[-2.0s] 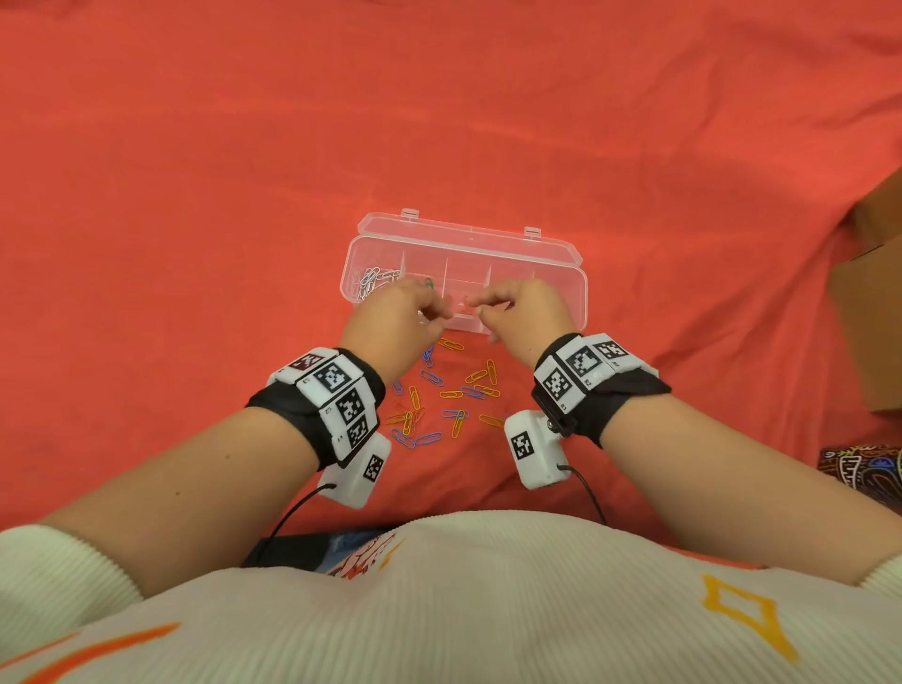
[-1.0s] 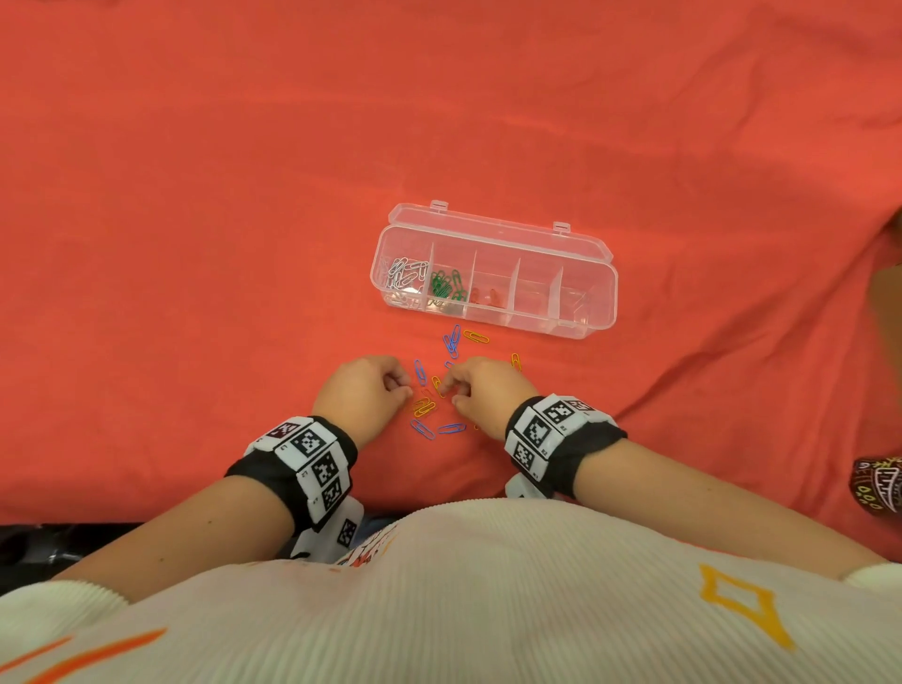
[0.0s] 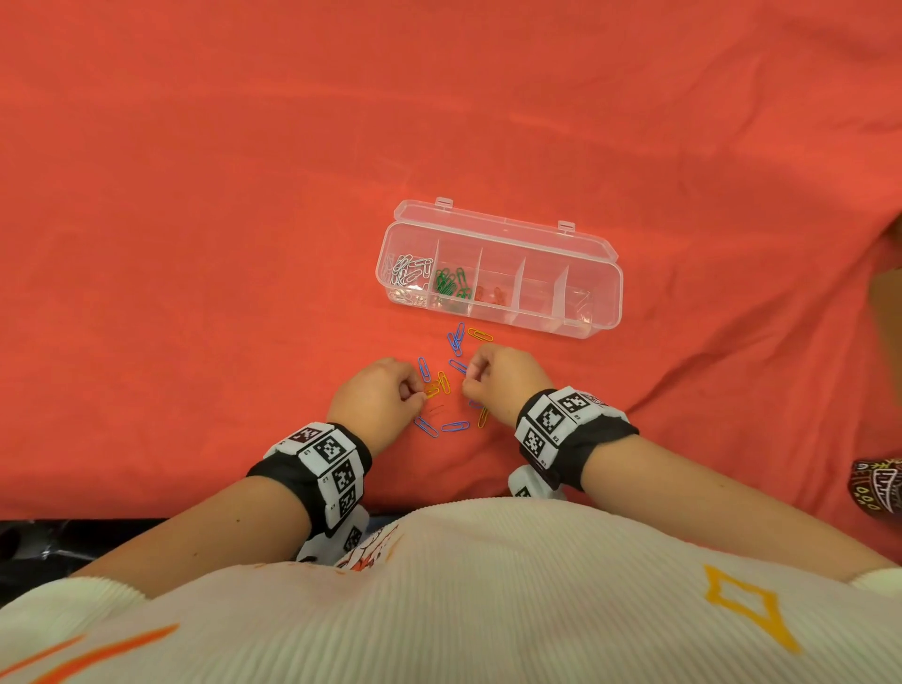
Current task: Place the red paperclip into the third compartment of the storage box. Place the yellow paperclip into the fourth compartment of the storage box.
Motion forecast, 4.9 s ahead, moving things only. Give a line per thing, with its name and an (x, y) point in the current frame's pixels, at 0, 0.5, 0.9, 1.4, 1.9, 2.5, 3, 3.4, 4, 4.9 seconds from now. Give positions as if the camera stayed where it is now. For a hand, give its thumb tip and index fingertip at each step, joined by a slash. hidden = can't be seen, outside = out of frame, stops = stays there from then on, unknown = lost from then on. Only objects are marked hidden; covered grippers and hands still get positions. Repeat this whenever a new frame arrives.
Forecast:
red paperclip: hidden hidden (442, 369) (500, 276) (491, 291) hidden hidden hidden hidden hidden
yellow paperclip: (431, 391) (431, 391) (431, 391) (431, 391) (431, 391) (427, 384) (425, 391) (479, 344) (502, 324) (528, 301)
yellow paperclip: (484, 383) (484, 383) (484, 383) (484, 383) (484, 383) (484, 383) (482, 393) (524, 339) (554, 310) (554, 310)
left hand: (423, 398)/(422, 396) (414, 401)/(414, 397) (444, 373)/(443, 370) (498, 278)/(499, 277) (470, 309)/(480, 304) (419, 394)/(416, 384) (420, 399)/(416, 397) (470, 362)/(471, 355) (538, 291)/(537, 290) (510, 377)/(508, 359)
right hand: (467, 386)/(467, 383) (436, 415)/(429, 404) (473, 394)/(471, 394) (511, 277)/(520, 284) (514, 293)/(502, 291) (482, 389)/(479, 380) (489, 396)/(486, 395) (521, 345)/(515, 331) (569, 294)/(555, 285) (514, 382)/(521, 364)

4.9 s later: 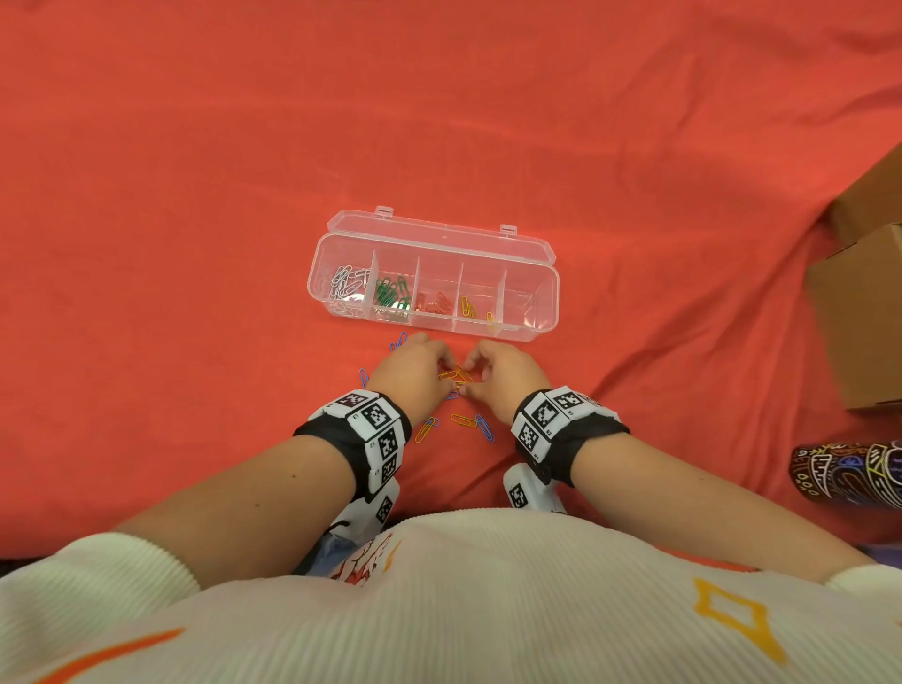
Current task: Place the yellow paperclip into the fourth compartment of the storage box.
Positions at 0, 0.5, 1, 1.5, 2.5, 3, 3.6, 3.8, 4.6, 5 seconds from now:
bunch of yellow paperclips: (457, 375) (460, 392) (469, 349) (485, 297) (474, 309) stops
yellow paperclip: hidden hidden hidden hidden (391, 394) (397, 396) (426, 344) (428, 346) (473, 307) hidden
yellow paperclip: (422, 344) (422, 344) (422, 344) (422, 344) (422, 344) (422, 344) (426, 347) (427, 348) (474, 311) hidden
yellow paperclip: (464, 420) (464, 420) (464, 420) (464, 420) (457, 424) (422, 428) (446, 440) (456, 439) (494, 318) hidden
yellow paperclip: (423, 432) (423, 432) (423, 432) (423, 432) (423, 432) (420, 435) (445, 441) (456, 440) (491, 317) hidden
left hand: (453, 384)/(452, 367) (452, 396)/(452, 389) (456, 351)/(464, 341) (470, 294)/(479, 290) (386, 396)/(389, 385) (386, 399)/(382, 397) (414, 349)/(429, 332) (418, 349)/(422, 344) (465, 308)/(466, 302) (462, 290)/(472, 279)
right hand: (459, 389)/(465, 371) (467, 400)/(472, 394) (471, 358)/(466, 342) (488, 293)/(483, 292) (462, 428)/(466, 426) (427, 434)/(416, 421) (458, 444)/(453, 440) (466, 442)/(461, 439) (492, 328)/(493, 312) (485, 309)/(486, 289)

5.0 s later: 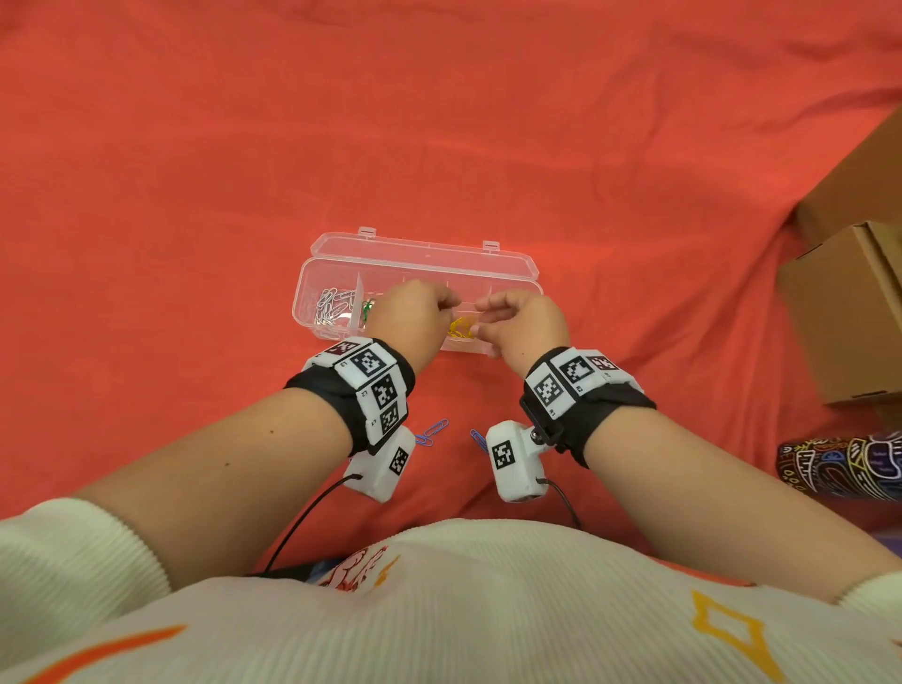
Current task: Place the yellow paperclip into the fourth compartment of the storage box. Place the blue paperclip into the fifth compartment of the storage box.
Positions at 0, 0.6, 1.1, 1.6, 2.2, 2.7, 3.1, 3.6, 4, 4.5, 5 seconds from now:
blue paperclip: (478, 439) (476, 436) (465, 443) (435, 429) (451, 446) (492, 396) (508, 364) (529, 311) (505, 329) stops
blue paperclip: (437, 427) (437, 427) (437, 427) (436, 425) (451, 445) (492, 396) (508, 364) (529, 311) (505, 329) stops
blue paperclip: (421, 439) (421, 439) (421, 439) (421, 439) (416, 446) (418, 455) (457, 408) (516, 313) (504, 333) hidden hidden
blue paperclip: (395, 464) (395, 464) hidden hidden (405, 453) (418, 458) (457, 409) (516, 313) (504, 333) hidden hidden
blue paperclip: hidden hidden (350, 407) (350, 407) (350, 407) (350, 407) (350, 407) (350, 407) (350, 407) (350, 407) (361, 425)
left hand: (449, 310)/(458, 298) (420, 420)/(420, 405) (427, 453)/(421, 441) (410, 465)/(406, 435) (392, 466)/(404, 453) (407, 458)/(410, 454) (455, 418)/(455, 409) (516, 325)/(509, 322) (495, 328)/(500, 320) (348, 412)/(355, 399) (354, 426)/(353, 421)
right hand: (472, 328)/(472, 307) (477, 439)/(483, 426) (474, 447)/(467, 443) (440, 435)/(440, 424) (453, 456)/(456, 449) (487, 412)/(498, 408) (511, 376)/(516, 375) (533, 320)/(529, 317) (520, 329)/(512, 321) (446, 404)/(440, 392) (387, 404)/(398, 392)

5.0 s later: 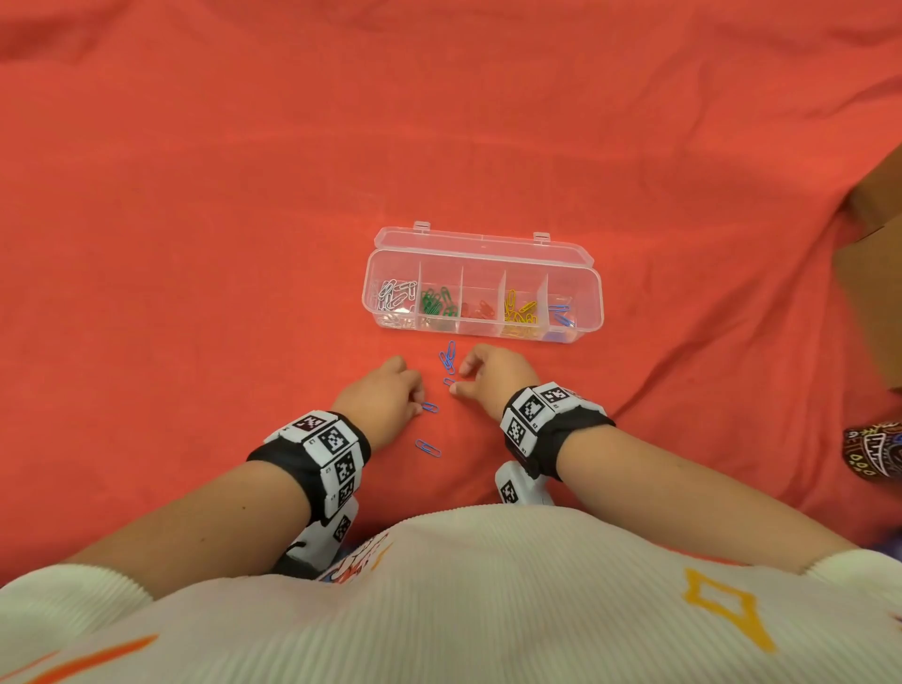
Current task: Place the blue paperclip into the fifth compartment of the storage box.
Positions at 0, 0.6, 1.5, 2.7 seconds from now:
blue paperclip: (427, 408) (427, 420) (424, 446) hidden
blue paperclip: (451, 381) (447, 355) (482, 375) (581, 305)
bunch of blue paperclips: (448, 357) (449, 355) (483, 375) (575, 305)
left hand: (418, 409)/(417, 405) (415, 422)/(429, 411) (424, 447)/(425, 447) (573, 299)/(563, 306)
right hand: (450, 388)/(460, 377) (435, 365)/(445, 356) (477, 387)/(480, 375) (587, 302)/(580, 301)

